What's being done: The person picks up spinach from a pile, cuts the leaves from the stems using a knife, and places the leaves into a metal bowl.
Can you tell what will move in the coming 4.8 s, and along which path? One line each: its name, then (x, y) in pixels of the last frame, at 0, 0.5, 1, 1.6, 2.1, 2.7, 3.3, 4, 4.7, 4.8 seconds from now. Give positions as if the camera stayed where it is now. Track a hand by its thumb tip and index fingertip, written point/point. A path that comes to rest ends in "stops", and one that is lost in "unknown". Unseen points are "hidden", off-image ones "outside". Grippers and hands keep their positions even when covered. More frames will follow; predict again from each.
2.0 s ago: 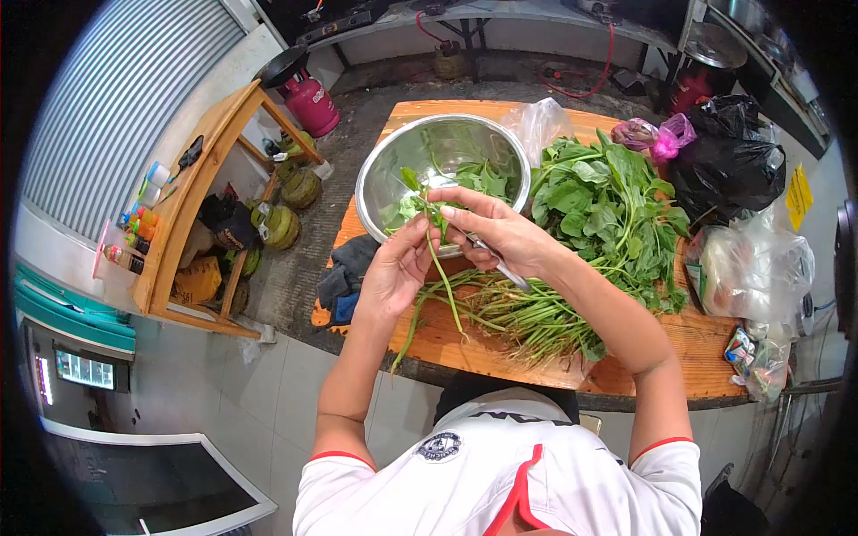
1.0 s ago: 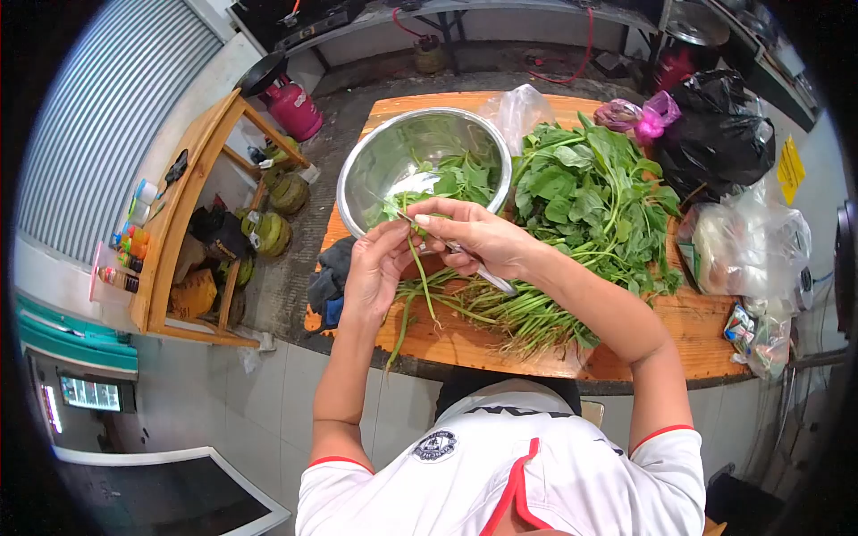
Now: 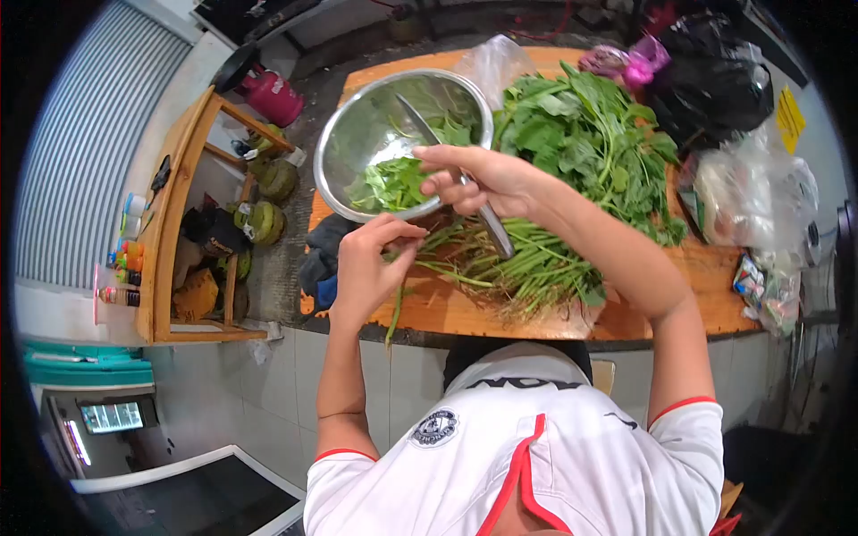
steel kitchen knife: (459, 174) (569, 110) (722, 192) (702, 207) (696, 215) (696, 215) (707, 207) (682, 174) (584, 155) (581, 156)
spinach stalk: hidden hidden hidden hidden hidden hidden (604, 183) (483, 189) (515, 220) (516, 221)
left hand: (414, 243)/(419, 231) (434, 236)/(436, 228) (305, 177)/(339, 168) (334, 202)/(343, 192) (506, 141)/(515, 120) (604, 212)/(606, 202) (596, 180)/(593, 174) (478, 168)/(484, 160) (518, 216)/(518, 207) (521, 219)/(521, 209)
right hand: (423, 148)/(418, 174) (524, 90)/(503, 93) (731, 164)/(714, 154) (709, 167)/(690, 154) (716, 174)/(700, 161) (720, 172)/(704, 162) (725, 168)/(706, 161) (699, 146)/(664, 132) (539, 183)/(547, 159) (542, 173)/(546, 162)

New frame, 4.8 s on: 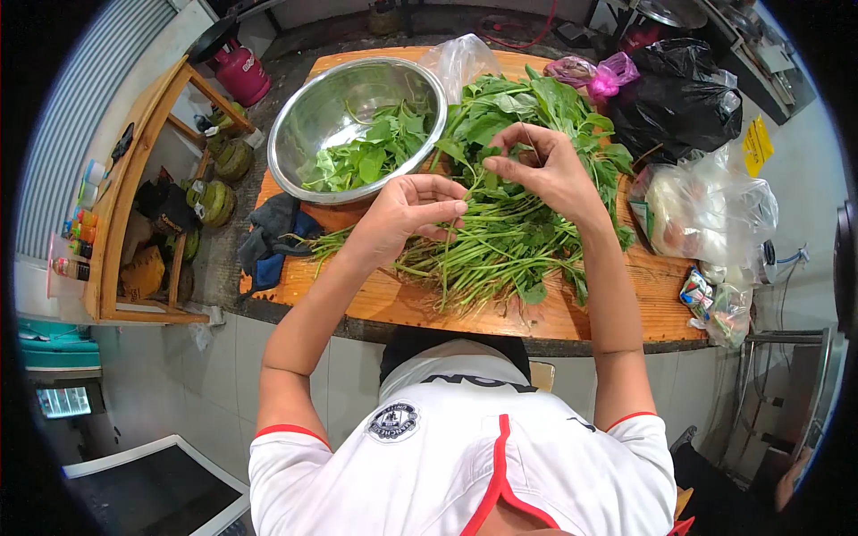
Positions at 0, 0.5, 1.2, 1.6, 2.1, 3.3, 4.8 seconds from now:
steel kitchen knife: (530, 151) (521, 141) (514, 144) (551, 147) (500, 146) (400, 176) (381, 186)
spinach stalk: (457, 209) (457, 213) (454, 215) (426, 219) (408, 221) (377, 210) (349, 205)
left hand: (462, 206)/(463, 198) (461, 206)/(464, 201) (459, 212)/(460, 206) (429, 195)/(434, 187) (409, 191)/(412, 186) (371, 175)/(373, 176) (332, 165)/(338, 163)
right hand: (487, 164)/(494, 154) (488, 172)/(501, 159) (487, 161)/(498, 158) (548, 113)/(507, 124) (447, 184)/(470, 141) (413, 185)/(399, 165) (365, 161)/(350, 151)

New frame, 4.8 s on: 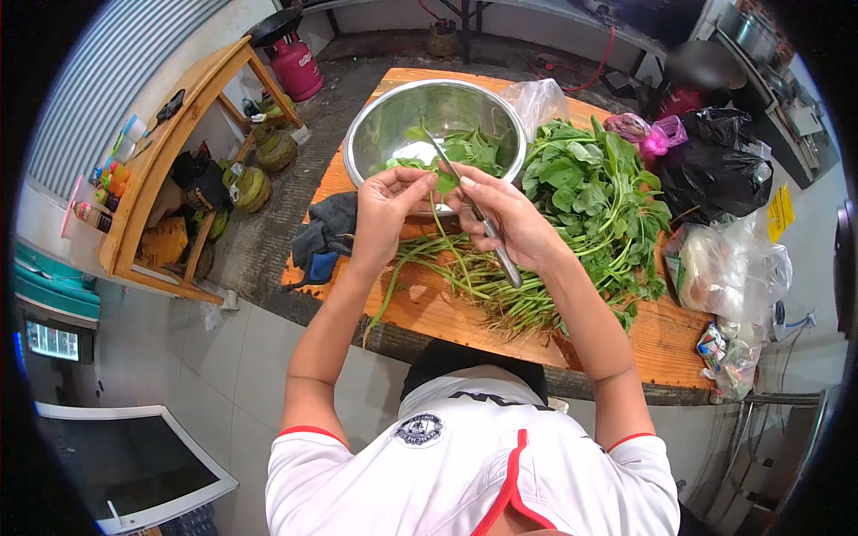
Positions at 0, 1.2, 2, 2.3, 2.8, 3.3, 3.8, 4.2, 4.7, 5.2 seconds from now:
steel kitchen knife: (473, 208) (485, 205) (478, 219) (501, 212) (747, 260) (767, 281) (777, 258) (661, 227) (487, 178) (457, 194)
spinach stalk: (437, 218) (441, 226) (437, 226) (439, 250) hidden hidden hidden hidden hidden hidden
spinach stalk: hidden hidden hidden hidden hidden (607, 286) (611, 237) (568, 199) (475, 207) (451, 211)
left hand: (428, 178)/(431, 176) (441, 193)/(442, 190) (441, 189)/(442, 188) (443, 242)/(451, 233) (525, 261)/(532, 252) (600, 302)/(600, 295) (616, 232)/(616, 222) (574, 184)/(567, 170) (469, 187)/(461, 177) (434, 189)/(437, 181)
right hand: (468, 181)/(445, 168) (472, 170)/(456, 158) (461, 181)/(445, 175) (496, 163)/(466, 179) (793, 235)/(757, 166) (820, 266)/(810, 206) (824, 253)/(804, 191) (666, 184)/(634, 158) (503, 190)/(490, 165) (466, 201)/(452, 177)

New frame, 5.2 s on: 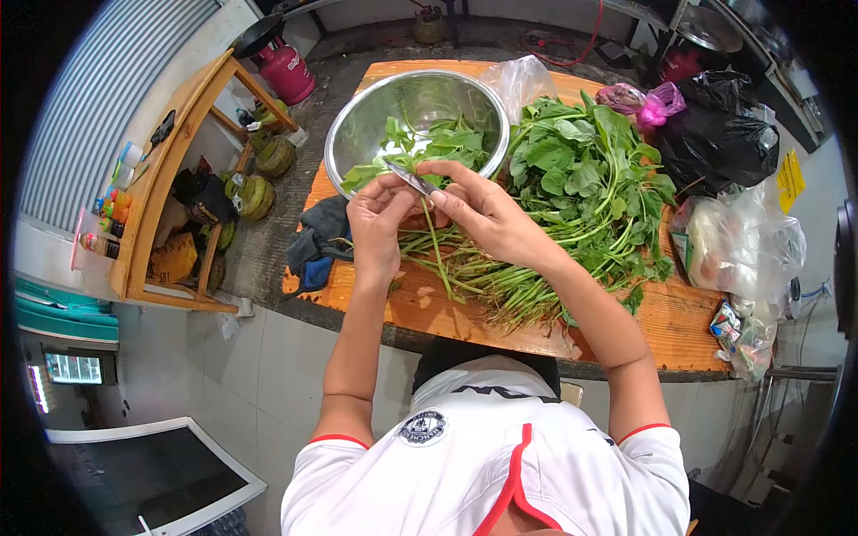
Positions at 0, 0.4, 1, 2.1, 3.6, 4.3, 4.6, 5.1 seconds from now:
steel kitchen knife: (429, 192) (449, 208) (448, 211) (465, 186) (768, 212) (608, 148) (622, 154) (590, 169)
spinach stalk: (426, 209) (427, 216) (407, 219) (412, 230) hidden hidden hidden hidden
small spinach sprig: hidden hidden hidden hidden hidden (538, 184) (513, 199) (533, 203)
left hand: (409, 188)/(411, 179) (415, 189)/(410, 176) (388, 183)/(391, 176) (412, 208)/(410, 202) (557, 231)/(556, 227) (551, 209)/(547, 189) (518, 218)/(520, 200) (522, 229)/(534, 205)
right hand: (437, 199)/(423, 174) (435, 186)/(421, 175) (436, 179)/(410, 175) (454, 138)/(432, 152) (819, 191)/(792, 143) (586, 162)/(584, 151) (595, 152)/(589, 153) (564, 198)/(565, 187)

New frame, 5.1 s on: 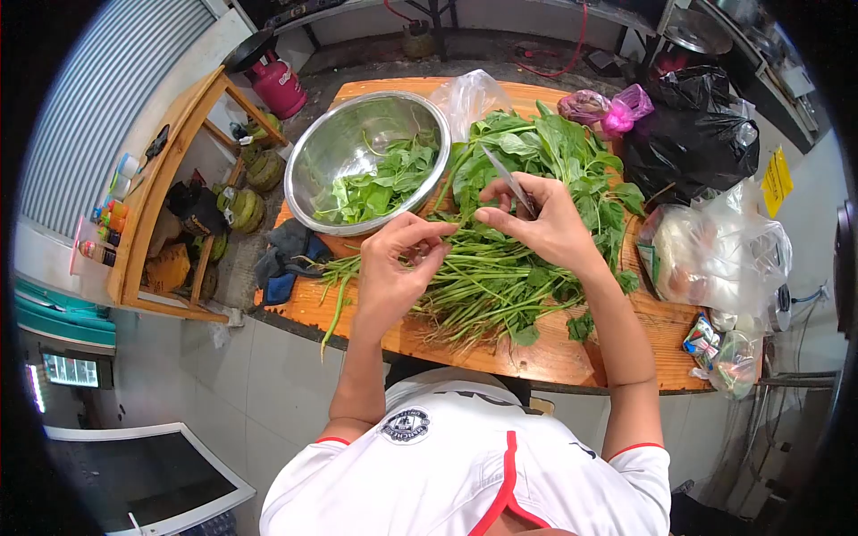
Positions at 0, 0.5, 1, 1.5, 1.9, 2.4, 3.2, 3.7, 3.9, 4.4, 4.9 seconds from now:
steel kitchen knife: (513, 185) (515, 190) (535, 199) (584, 162) (657, 166) (711, 187) (728, 200) (739, 200) (746, 204) (536, 250) (432, 207)
small spinach sprig: (461, 222) (465, 227) (442, 255) (346, 266) (358, 264) (368, 263) (368, 263) (368, 263) (368, 263) hidden hidden
long leafy spinach stalk: hidden hidden hidden hidden hidden (571, 300) (571, 300) (586, 292) (588, 282) (373, 214) (376, 220)
left hand: (443, 250)/(453, 226) (462, 264)/(462, 211) (457, 278)/(450, 214) (316, 287)/(325, 268) (337, 276)/(340, 267) (501, 291)/(505, 282) (545, 320)/(543, 313) (563, 311)/(568, 304) (573, 295)/(575, 284) (356, 252)/(365, 241) (362, 255)/(371, 241)
right hand: (480, 217)/(490, 205) (486, 212)/(495, 209) (496, 199)/(500, 203) (542, 162)/(542, 161) (619, 139)/(616, 136) (692, 149)/(681, 137) (719, 146)/(707, 147) (729, 153)/(717, 151) (748, 159)/(725, 137) (514, 194)/(489, 196) (382, 221)/(404, 191)

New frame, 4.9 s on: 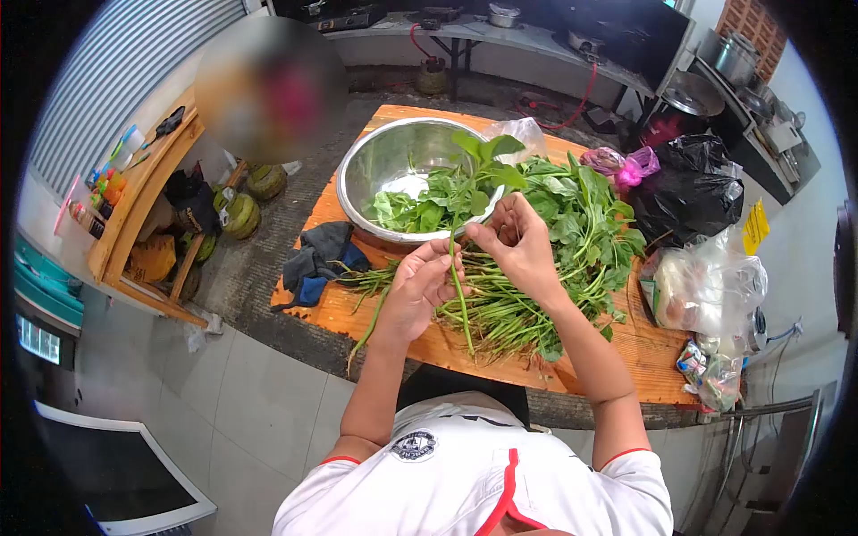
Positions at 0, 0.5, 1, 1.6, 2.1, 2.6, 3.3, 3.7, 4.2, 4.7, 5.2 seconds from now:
steel kitchen knife: (513, 225) (512, 211) (468, 255) (477, 216) (452, 232) (483, 229) (487, 219) (463, 225) (464, 228) (475, 206) (461, 227)
long leafy spinach stalk: (453, 230) (464, 241) (399, 238) (443, 243) (422, 233) (424, 229) (393, 217) (401, 218) (403, 221) (411, 240) (407, 237)
left hand: (449, 258)/(455, 247) (453, 266)/(463, 257) (399, 256)/(409, 245) (440, 260)/(449, 252) (408, 210)/(418, 210) (416, 210)/(422, 211) (398, 182)/(408, 187) (401, 186)/(414, 192) (412, 192)/(420, 197) (414, 207)/(421, 205) (417, 201)/(422, 195)
right hand: (470, 230)/(485, 208) (469, 218)/(470, 208) (450, 270)/(455, 243) (439, 225)/(448, 227) (451, 213)/(457, 214) (481, 200)/(451, 188) (490, 180)/(456, 166) (459, 185)/(429, 175) (455, 188)/(430, 180) (473, 164)/(459, 168) (452, 190)/(430, 183)

